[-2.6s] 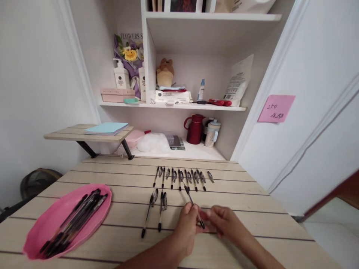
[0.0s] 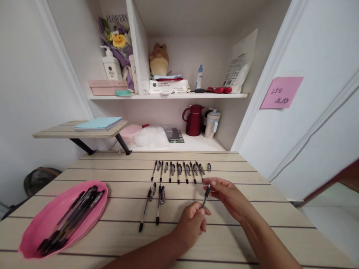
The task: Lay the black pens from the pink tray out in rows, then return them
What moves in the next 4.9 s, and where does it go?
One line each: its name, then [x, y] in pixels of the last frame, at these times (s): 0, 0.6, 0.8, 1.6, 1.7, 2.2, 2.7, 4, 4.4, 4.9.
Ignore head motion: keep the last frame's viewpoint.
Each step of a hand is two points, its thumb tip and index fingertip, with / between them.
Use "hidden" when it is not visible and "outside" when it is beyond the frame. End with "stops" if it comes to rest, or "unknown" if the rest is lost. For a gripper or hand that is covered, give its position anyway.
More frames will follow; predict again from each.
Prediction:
black pen with clear barrel: [204, 204] [202, 204] [203, 203] [203, 203] [204, 203] [203, 202] [202, 201] [203, 201] [202, 202] [199, 199]
clear pen cap with black clip: [209, 167] [209, 167] [209, 167] [209, 167] [209, 167] [209, 167] [209, 167] [208, 179] [207, 183] [202, 184]
left hand: [206, 210]/[209, 215] [204, 210]/[208, 215] [205, 210]/[208, 216] [205, 210]/[208, 215] [206, 211]/[208, 215] [205, 211]/[208, 215] [204, 208]/[207, 213] [204, 209]/[207, 214] [203, 208]/[207, 214] [199, 202]/[204, 208]
right hand: [212, 181]/[206, 182] [210, 184]/[207, 185] [209, 186]/[210, 188] [210, 186]/[206, 185] [210, 187]/[209, 187] [209, 186]/[208, 188] [213, 165]/[214, 169] [207, 179]/[205, 176] [206, 184]/[203, 178] [203, 179]/[199, 184]

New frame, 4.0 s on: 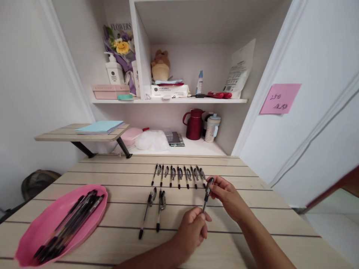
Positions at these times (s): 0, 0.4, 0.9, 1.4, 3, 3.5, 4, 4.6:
black pen with clear barrel: [200, 176] [200, 176] [200, 176] [200, 176] [200, 176] [203, 176] [176, 198] [195, 212]
clear pen cap with black clip: [210, 185] [208, 189] [204, 189] [202, 189] hidden hidden hidden hidden
left hand: [206, 215]/[208, 221] [205, 214]/[209, 220] [201, 208]/[206, 215] [200, 207]/[203, 211] [64, 221]/[69, 222] [96, 199]/[100, 194] [179, 190]/[183, 192] [196, 214]/[200, 213]
right hand: [209, 185]/[207, 182] [207, 190]/[204, 183] [204, 184]/[200, 189] [203, 184]/[199, 191] [208, 188]/[207, 191] [206, 182]/[206, 185] [190, 202]/[192, 210] [211, 183]/[211, 186]

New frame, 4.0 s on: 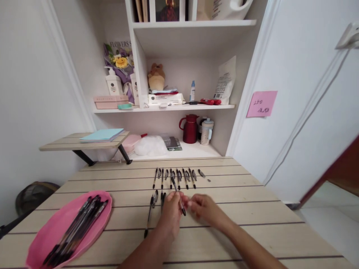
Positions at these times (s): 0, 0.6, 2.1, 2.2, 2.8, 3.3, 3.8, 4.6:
black pen with clear barrel: [178, 196] [195, 206] [196, 204] [196, 205] [197, 205] stops
small silver pen tip: [209, 180] [209, 181] [201, 189] [201, 188] [203, 189] stops
left hand: [180, 189]/[184, 191] [196, 209]/[200, 210] [196, 209]/[200, 209] [196, 209]/[200, 209] [197, 211]/[200, 211] [198, 211]/[200, 210] [197, 210]/[200, 210] [198, 211]/[202, 212]
right hand: [191, 200]/[193, 207] [209, 182]/[209, 185] [204, 186]/[199, 191] [206, 186]/[198, 185] [204, 195]/[201, 194] [204, 192]/[200, 192] [203, 192]/[199, 191] [203, 194]/[201, 194]

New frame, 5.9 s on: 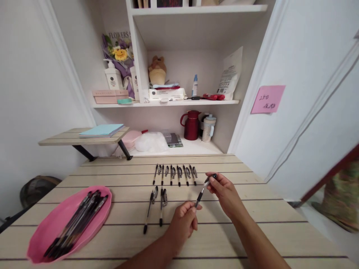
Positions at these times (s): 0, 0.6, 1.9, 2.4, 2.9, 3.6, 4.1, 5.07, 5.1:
black pen with clear barrel: [196, 205] [195, 205] [151, 175] hidden hidden hidden hidden hidden hidden
clear pen cap with black clip: [210, 178] [200, 191] [159, 164] hidden hidden hidden hidden hidden hidden
left hand: [197, 207]/[201, 208] [196, 208]/[199, 209] [154, 182]/[155, 170] unknown
right hand: [211, 178]/[207, 175] [199, 192]/[198, 192] [203, 220]/[211, 230] [203, 219]/[211, 230] [203, 219]/[211, 229] [203, 217]/[208, 225] [202, 216]/[208, 227] [196, 180]/[196, 185] [196, 180]/[196, 186]

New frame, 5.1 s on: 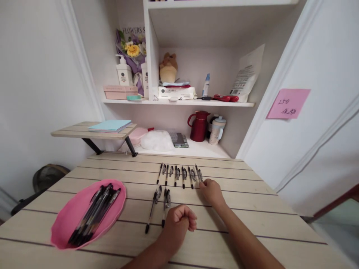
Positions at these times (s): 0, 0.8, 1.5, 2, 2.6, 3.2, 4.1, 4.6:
black pen with clear barrel: [198, 175] [180, 204] [194, 214] stops
small silver pen tip: hidden hidden [203, 192] [199, 196] [199, 197] [200, 200] stops
left hand: [189, 222]/[195, 219] [187, 204]/[190, 210] [198, 219]/[203, 220] [197, 216]/[202, 218] [196, 217]/[201, 217] [197, 218]/[202, 219] stops
right hand: [202, 184]/[201, 189] [202, 180]/[205, 172] [205, 192]/[205, 189] [201, 198]/[198, 190] [201, 199]/[196, 193] [201, 200]/[198, 200] [201, 203]/[198, 198] [199, 203]/[196, 202]

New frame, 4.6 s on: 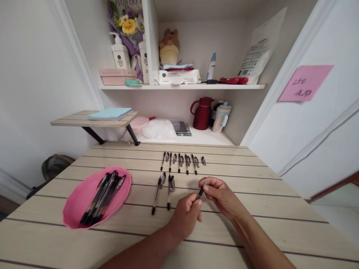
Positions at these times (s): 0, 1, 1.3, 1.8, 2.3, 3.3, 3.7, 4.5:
black pen with clear barrel: [198, 197] [196, 194] [194, 193] [194, 192] [192, 192] [95, 190] hidden hidden
clear pen cap with black clip: [204, 161] [203, 159] [207, 161] [202, 175] [198, 181] [101, 175] hidden hidden
small silver pen tip: [204, 185] [202, 181] [200, 179] hidden hidden hidden hidden hidden
left hand: [202, 201]/[207, 203] [198, 198]/[202, 202] [195, 196]/[199, 201] [195, 196]/[199, 200] [194, 195]/[200, 199] [92, 188]/[93, 187] [97, 191]/[99, 187] [194, 210]/[201, 208]
right hand: [204, 187]/[201, 186] [202, 161]/[204, 158] [204, 163]/[204, 163] [201, 178]/[198, 175] [197, 184]/[194, 182] [208, 201]/[212, 207] [208, 201]/[211, 206] [195, 171]/[198, 173]

